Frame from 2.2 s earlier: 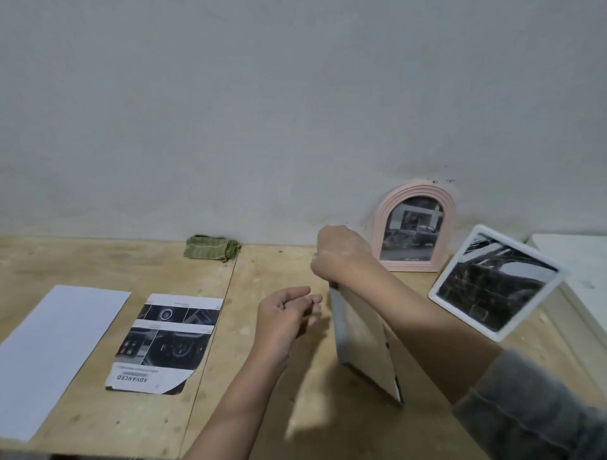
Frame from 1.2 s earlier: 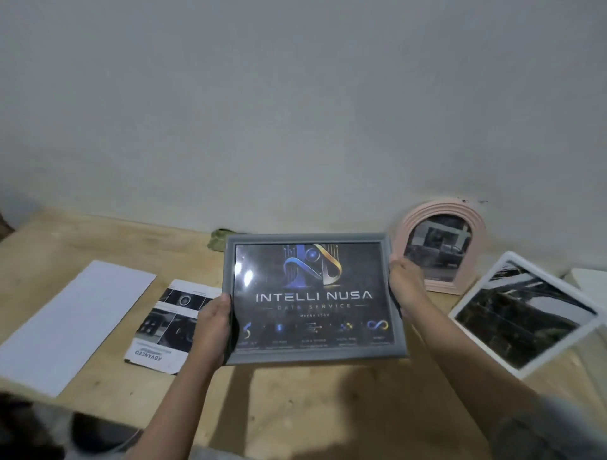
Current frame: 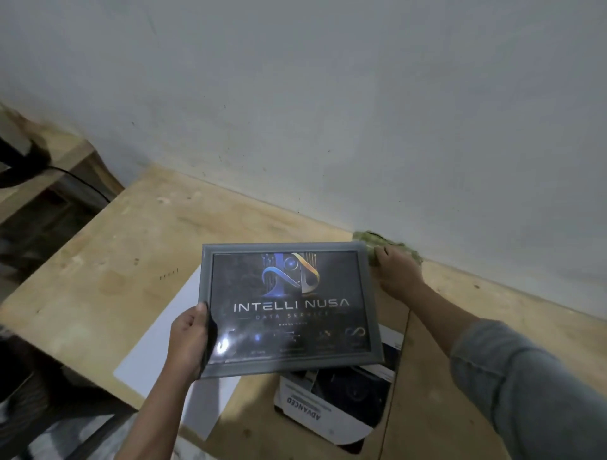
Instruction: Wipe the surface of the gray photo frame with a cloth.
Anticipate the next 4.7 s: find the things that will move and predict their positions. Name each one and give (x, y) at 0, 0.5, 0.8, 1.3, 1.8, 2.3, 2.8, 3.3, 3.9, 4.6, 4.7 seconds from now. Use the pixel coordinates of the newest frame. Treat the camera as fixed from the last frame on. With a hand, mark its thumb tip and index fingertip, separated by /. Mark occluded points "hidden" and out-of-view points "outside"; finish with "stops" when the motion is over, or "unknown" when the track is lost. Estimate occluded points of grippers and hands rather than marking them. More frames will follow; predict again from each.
gray photo frame: (289, 307) (288, 314) (341, 327) (529, 418) (603, 456) outside outside outside outside outside outside
green cloth: (384, 247) (383, 254) (468, 276) outside outside hidden outside outside hidden outside outside
left hand: (201, 301)/(210, 318) (205, 305)/(209, 332) (254, 301)/(248, 331) (397, 369)/(389, 410) (465, 401)/outside (486, 393)/(487, 432) (532, 414)/(519, 428) (507, 402)/(502, 424) (581, 426)/outside (524, 407)/(531, 456) (520, 402)/(534, 457)
right hand: (385, 267)/(380, 253) (403, 244)/(401, 249) (473, 248)/(464, 252) outside outside outside outside outside outside outside outside

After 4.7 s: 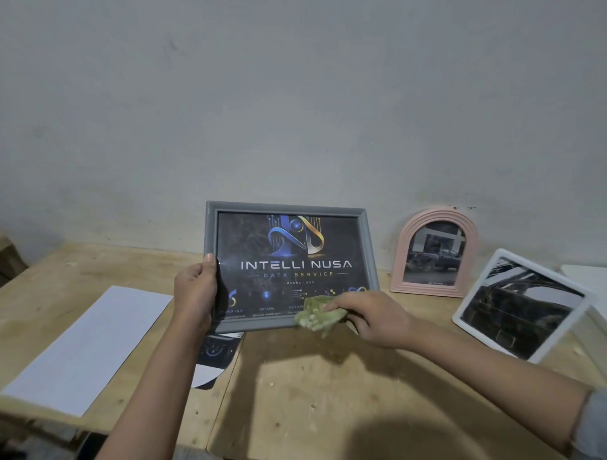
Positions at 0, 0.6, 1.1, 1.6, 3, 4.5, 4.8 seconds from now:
gray photo frame: (292, 266) (317, 278) (297, 265) (299, 258) (323, 272) (354, 279) (345, 277)
green cloth: (322, 314) (337, 213) (322, 299) (338, 278) (333, 306) (294, 215) (279, 252)
left hand: (212, 251)/(219, 272) (228, 258)/(235, 280) (211, 251)/(221, 273) (217, 243)/(227, 269) (240, 254)/(251, 279) (263, 250)/(275, 275) (255, 261)/(272, 270)
right hand: (346, 316)/(324, 310) (369, 225)/(342, 206) (362, 326)/(320, 299) (346, 261)/(322, 260) (334, 284)/(321, 292) (325, 244)/(293, 208) (313, 288)/(275, 250)

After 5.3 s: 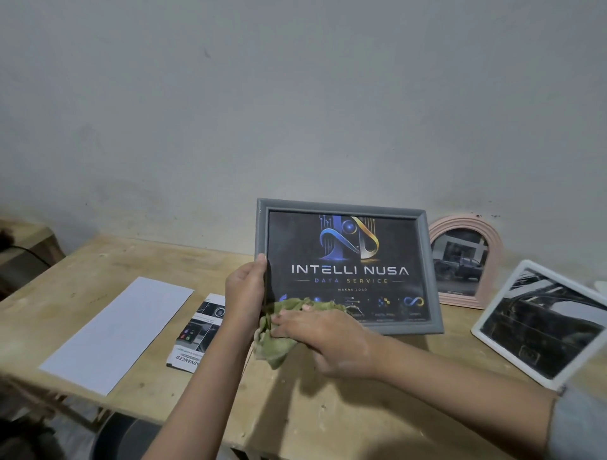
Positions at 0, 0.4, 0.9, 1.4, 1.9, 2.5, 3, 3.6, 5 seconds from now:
gray photo frame: (346, 268) (338, 269) (350, 268) (341, 270) (338, 276) (347, 294) (328, 286) (290, 266) (271, 224)
green cloth: (285, 328) (318, 296) (295, 230) (277, 329) (320, 230) (271, 211) (319, 222) (384, 215) (390, 283)
left hand: (263, 252)/(272, 273) (260, 250)/(267, 273) (269, 246)/(280, 269) (255, 254)/(246, 283) (244, 257)/(245, 289) (257, 258)/(257, 293) (235, 257)/(240, 291) (201, 249)/(219, 267) (192, 238)/(204, 256)
right hand: (315, 346)/(275, 329) (326, 275)/(307, 278) (329, 256)/(294, 226) (307, 339)/(271, 331) (333, 217)/(307, 205) (312, 215)/(272, 207) (347, 224)/(319, 218) (407, 220)/(380, 209) (406, 274)/(379, 257)

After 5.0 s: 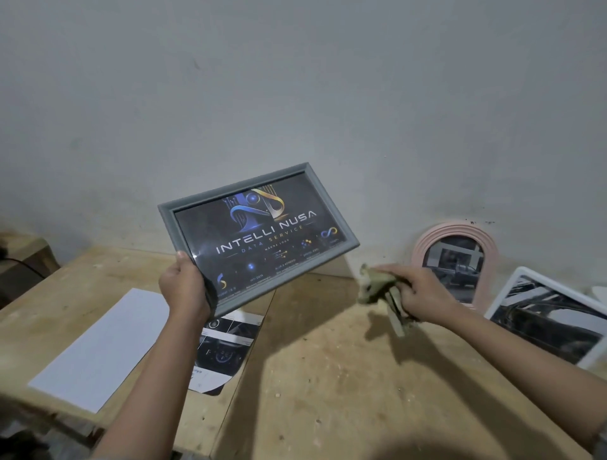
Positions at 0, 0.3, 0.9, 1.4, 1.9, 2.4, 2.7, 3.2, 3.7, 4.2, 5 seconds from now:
gray photo frame: (261, 235) (296, 242) (302, 255) (297, 264) (338, 286) (288, 279) (274, 268) (190, 286) (153, 304) (151, 304) (275, 263)
green cloth: (383, 293) (378, 242) (310, 295) (303, 367) (257, 238) (258, 316) (269, 353) (298, 336) (249, 259) (255, 271) (248, 273)
left hand: (180, 251)/(193, 270) (218, 253)/(240, 263) (239, 267)/(257, 278) (245, 283)/(261, 289) (261, 285)/(276, 304) (236, 288)/(254, 297) (219, 297)/(231, 301) (113, 306)/(131, 319) (70, 295)/(73, 318) (80, 289)/(81, 303) (225, 242)/(226, 256)
right hand: (399, 283)/(372, 267) (398, 264)/(386, 229) (329, 325)/(307, 290) (305, 343)/(287, 335) (290, 259)/(261, 234) (276, 332)/(248, 319) (299, 366)/(267, 363) (306, 326)/(296, 327) (261, 260)/(249, 255) (244, 293)/(239, 282) (332, 253)/(332, 249)

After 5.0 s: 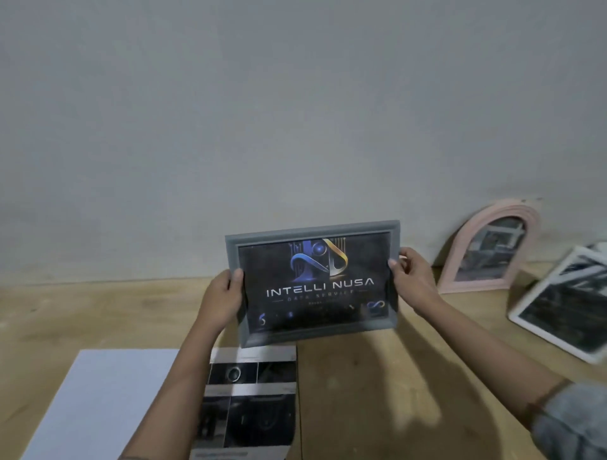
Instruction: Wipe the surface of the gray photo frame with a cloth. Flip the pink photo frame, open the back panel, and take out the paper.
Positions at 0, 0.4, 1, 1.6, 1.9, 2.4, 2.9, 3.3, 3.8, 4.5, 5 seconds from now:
gray photo frame: (317, 285) (366, 259) stops
pink arched photo frame: (490, 248) (490, 248) (490, 248) (490, 248) (487, 249) (484, 250) (484, 258) (496, 331) (427, 389) (421, 400) (414, 407)
brown arched back panel: hidden hidden hidden hidden hidden hidden hidden (512, 330) (431, 388) (421, 398) (412, 403)
left hand: (238, 268)/(243, 286) (295, 249)/(294, 266) (303, 247)/(301, 259) (426, 255)/(407, 243) (480, 244)/(458, 229) (472, 237)/(474, 233) (441, 239)/(444, 244) (448, 314)/(463, 322) (386, 396)/(409, 394) (368, 399)/(370, 380) (351, 406)/(349, 393)
right hand: (390, 260)/(387, 255) (437, 242)/(438, 235) (429, 248)/(432, 239) (513, 258)/(515, 247) (530, 248)/(550, 232) (519, 245)/(541, 222) (561, 253)/(563, 249) (541, 369)/(527, 355) (497, 401)/(489, 393) (476, 413)/(484, 405) (465, 417)/(479, 403)

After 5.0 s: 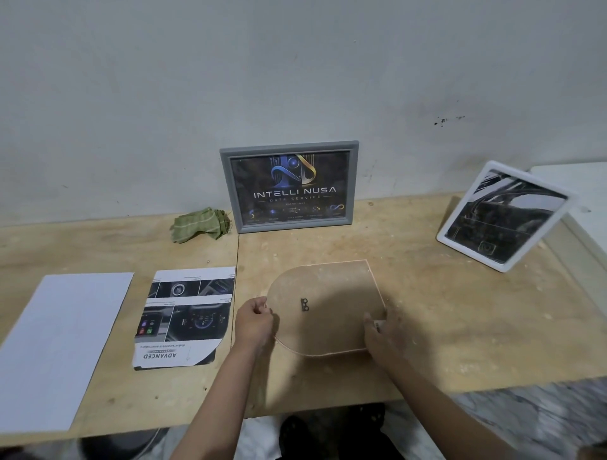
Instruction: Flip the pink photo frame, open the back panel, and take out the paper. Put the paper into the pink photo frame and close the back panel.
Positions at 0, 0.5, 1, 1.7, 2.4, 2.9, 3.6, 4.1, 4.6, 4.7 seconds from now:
brown arched back panel: (325, 308) (324, 311) (336, 296) (482, 327) (487, 329) (477, 324) (477, 324) (477, 324) hidden hidden
arched paper with car photo: hidden hidden (346, 324) (346, 324) (346, 324) (346, 324) (337, 305) (309, 293) (144, 337) (97, 347)
left hand: (266, 309)/(268, 301) (273, 319)/(268, 306) (288, 305)/(272, 288) (448, 333)/(411, 306) (438, 333)/(425, 328) (311, 323)/(295, 312) (294, 319)/(287, 306) (266, 334)/(266, 319) (133, 373)/(125, 382) (97, 383)/(86, 392)
right hand: (365, 314)/(384, 306) (359, 317)/(385, 308) (377, 302)/(402, 294) (502, 342)/(527, 326) (465, 336)/(473, 309) (367, 335)/(369, 302) (363, 326)/(366, 297) (337, 283)/(334, 263) (190, 307)/(192, 279) (149, 314)/(151, 286)

